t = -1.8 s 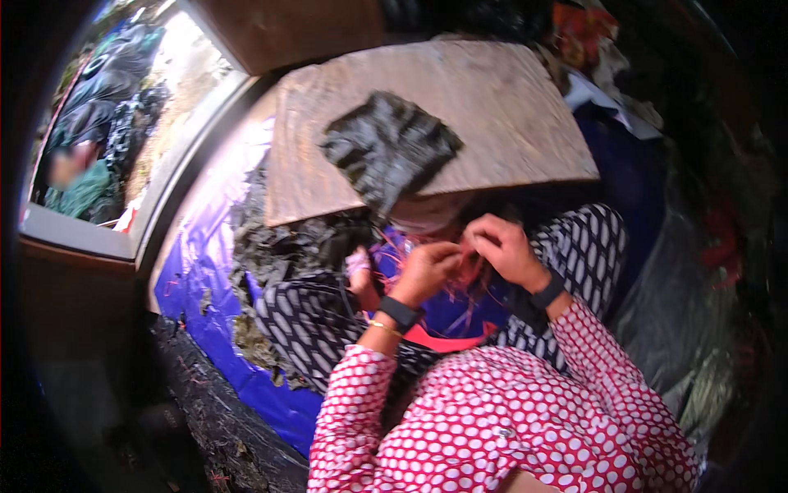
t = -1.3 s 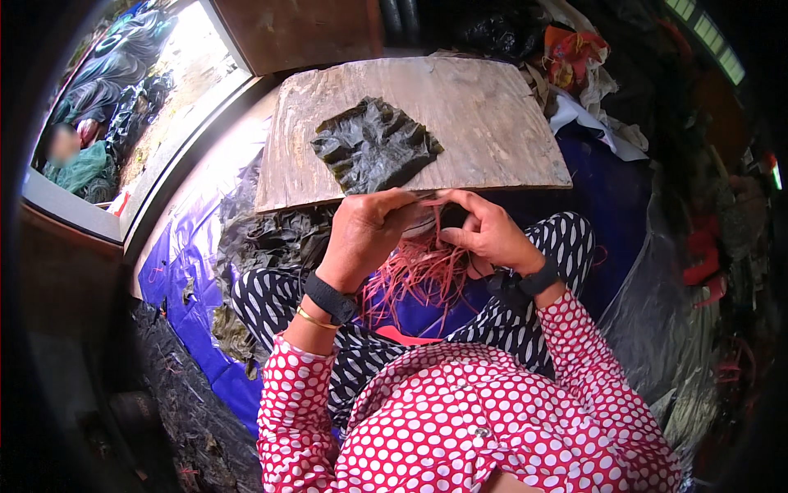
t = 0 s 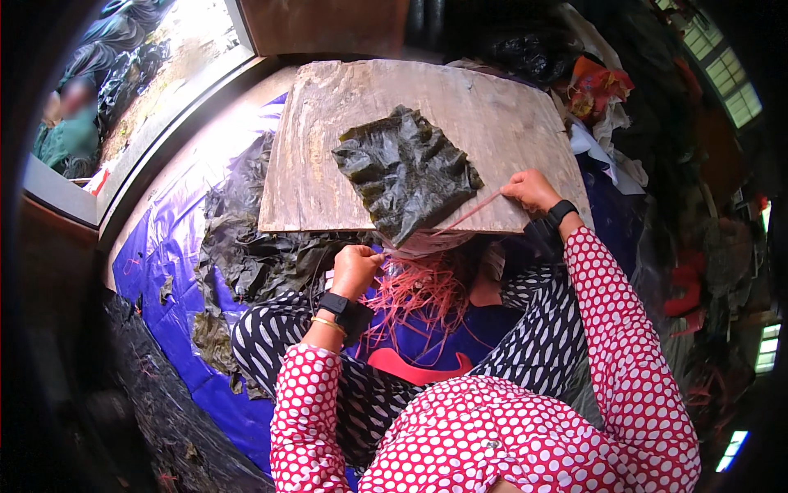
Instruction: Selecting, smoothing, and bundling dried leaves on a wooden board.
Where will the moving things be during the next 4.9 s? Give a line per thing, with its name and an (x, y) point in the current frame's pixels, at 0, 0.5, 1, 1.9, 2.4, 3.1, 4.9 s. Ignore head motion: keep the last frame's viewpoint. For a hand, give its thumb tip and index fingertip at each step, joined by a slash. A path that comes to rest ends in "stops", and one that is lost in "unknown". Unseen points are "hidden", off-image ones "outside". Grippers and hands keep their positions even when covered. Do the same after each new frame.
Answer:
stack of dark green dried leaves: (406, 173) (406, 173) (406, 173) (385, 155) (402, 175) (412, 170) (412, 170)
thin red tying strip: (446, 228) (467, 162) (477, 173) (488, 182) (494, 186) (482, 178) (472, 130)
left hand: (383, 254)/(382, 263) (369, 243)/(363, 250) (370, 230)/(355, 238) (361, 193)/(356, 198) (344, 181)/(334, 186) (336, 191)/(329, 190) (325, 185)/(322, 184)
right hand: (500, 189)/(509, 196) (478, 151)/(485, 156) (496, 168)/(492, 144) (441, 146)/(437, 140) (444, 218)/(444, 206) (498, 179)/(500, 176) (513, 119)/(500, 121)

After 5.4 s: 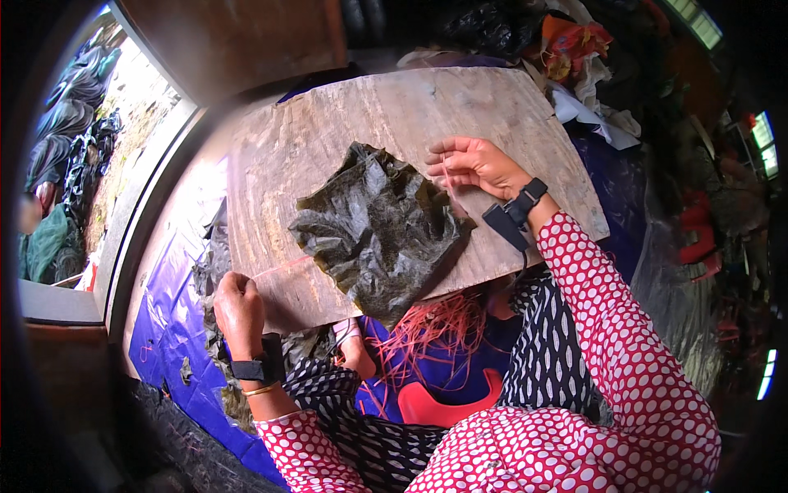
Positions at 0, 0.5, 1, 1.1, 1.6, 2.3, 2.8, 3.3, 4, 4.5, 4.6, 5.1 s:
thin red tying strip: (449, 187) (424, 166) (384, 209) (392, 181) (410, 168) (424, 162) (387, 175) (382, 181) (374, 198) (380, 195) (374, 197) (372, 207)
left hand: (244, 283)/(245, 285) (260, 244)/(276, 232) (348, 221)/(357, 215) (318, 245)/(327, 230) (310, 311)/(312, 303) (365, 254)/(369, 256) (375, 182)/(382, 182) (372, 185)/(379, 180) (364, 194)/(371, 193) (375, 198)/(379, 195) (365, 198)/(369, 197) (364, 199)/(367, 204)
right hand: (446, 158)/(432, 150) (427, 139)/(422, 143) (421, 165)/(410, 160) (424, 159)/(414, 157) (419, 151)/(413, 155) (430, 143)/(422, 146) (406, 189)/(402, 184) (391, 191)/(382, 186) (391, 229)/(384, 223) (398, 188)/(391, 192) (395, 194)/(388, 197) (399, 240)/(390, 237)

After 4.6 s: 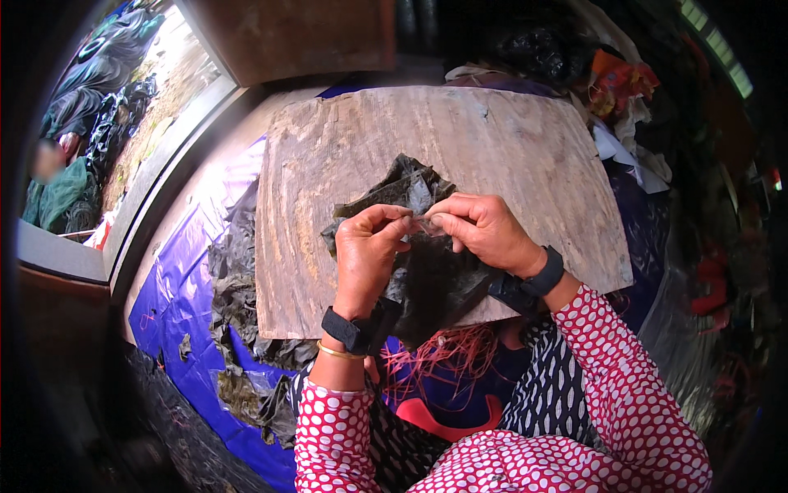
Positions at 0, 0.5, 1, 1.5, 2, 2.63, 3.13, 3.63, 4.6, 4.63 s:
thin red tying strip: (420, 219) (417, 228) (420, 218) (422, 219) (420, 216) (429, 216) (429, 204) (417, 232) (424, 219) (424, 219)
left hand: (408, 217)/(411, 215) (405, 216)/(407, 221) (404, 221)/(407, 223) (434, 251)/(440, 236) (427, 252)/(435, 240) (427, 250)/(437, 238) (426, 250)/(433, 239) (428, 234)/(422, 232) (414, 228)/(422, 220) (414, 228)/(422, 220)
right hand: (438, 218)/(430, 218) (435, 265)/(427, 260) (479, 249)/(472, 257) (431, 222)/(424, 230) (432, 218)/(425, 218) (436, 213)/(434, 209) (434, 206)/(431, 210) (427, 230)/(421, 221) (432, 215)/(424, 219) (433, 216)/(424, 220)

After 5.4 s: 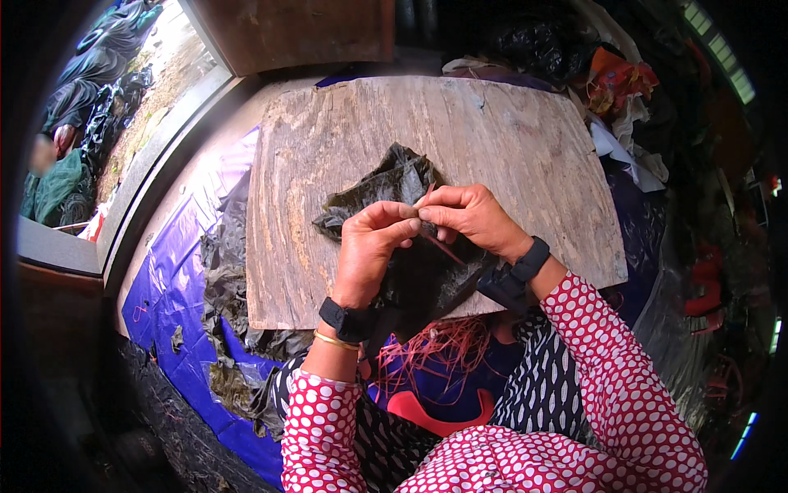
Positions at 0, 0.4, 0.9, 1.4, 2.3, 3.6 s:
left hand: (416, 221)/(417, 214) (418, 221)/(412, 210) (410, 216)/(408, 213) (409, 217)/(413, 212) (397, 229)/(396, 224) (403, 267)/(402, 260)
right hand: (425, 213)/(416, 211) (422, 214)/(421, 218) (422, 215)/(421, 221) (423, 213)/(419, 217) (441, 190)/(437, 188) (452, 335)/(446, 323)

